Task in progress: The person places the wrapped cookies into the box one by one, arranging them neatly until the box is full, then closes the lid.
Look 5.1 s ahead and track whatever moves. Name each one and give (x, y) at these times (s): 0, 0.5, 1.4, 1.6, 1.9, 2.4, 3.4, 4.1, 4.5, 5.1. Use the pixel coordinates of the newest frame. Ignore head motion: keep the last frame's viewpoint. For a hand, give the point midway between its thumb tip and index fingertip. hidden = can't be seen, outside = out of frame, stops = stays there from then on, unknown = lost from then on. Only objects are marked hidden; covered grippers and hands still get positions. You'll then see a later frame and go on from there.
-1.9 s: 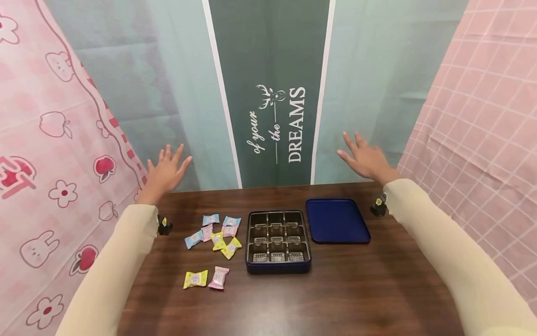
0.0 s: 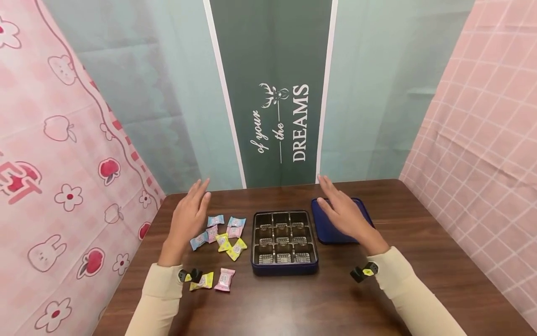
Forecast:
left hand: (212, 188) (218, 194) (226, 229) (223, 239) (226, 245) (225, 246) (227, 251) (223, 251) stops
right hand: (325, 189) (314, 201) (313, 213) (313, 214) (313, 216) (312, 221) stops

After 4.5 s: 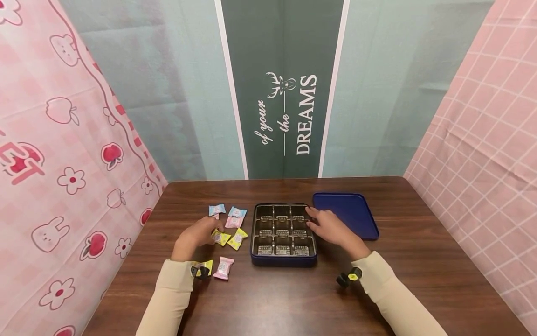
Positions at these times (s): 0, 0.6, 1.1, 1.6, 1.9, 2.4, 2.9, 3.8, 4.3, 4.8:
yellow wrapped cookie: (221, 237) (221, 235) (226, 225) (239, 214) (245, 214) (249, 213) (257, 210) (266, 211) stops
left hand: (221, 241) (222, 240) (228, 230) (239, 222) (247, 219) (250, 217) (259, 214) (269, 215) stops

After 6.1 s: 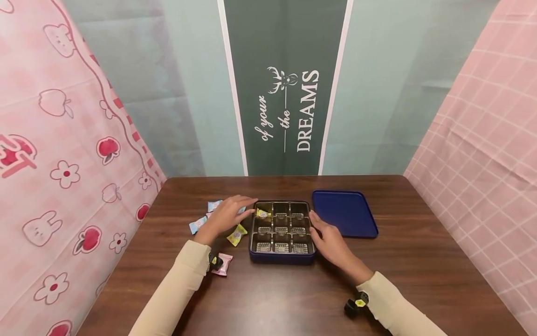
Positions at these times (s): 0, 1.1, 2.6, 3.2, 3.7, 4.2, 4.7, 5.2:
yellow wrapped cookie: (237, 235) (237, 235) (239, 234) (238, 235) (238, 236) (239, 235) (238, 230) (237, 222)
left hand: (261, 208) (240, 222) (239, 247) (236, 246) (241, 241) (239, 243) (240, 234) (239, 228)

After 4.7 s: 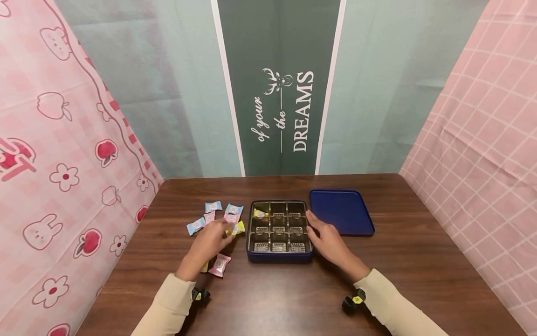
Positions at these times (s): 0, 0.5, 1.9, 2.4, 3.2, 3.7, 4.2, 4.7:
yellow wrapped cookie: (236, 230) (234, 222) (255, 209) (260, 209) (270, 207) (273, 207) (277, 208) (279, 210)
left hand: (238, 234) (236, 228) (258, 213) (263, 214) (274, 211) (278, 212) (282, 212) (283, 214)

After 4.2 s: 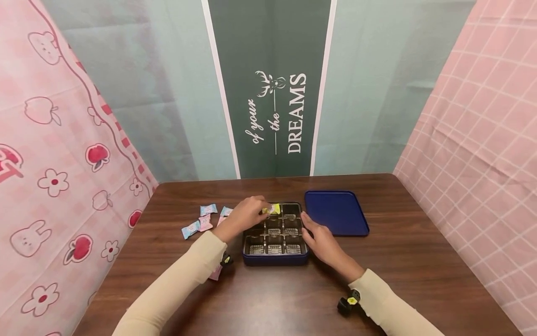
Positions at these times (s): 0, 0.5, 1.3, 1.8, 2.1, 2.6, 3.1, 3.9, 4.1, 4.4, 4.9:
left hand: (277, 214) (278, 215) (280, 216) (281, 215) (281, 215) (278, 213) (270, 200) (244, 201) (238, 205) (233, 208) (231, 213)

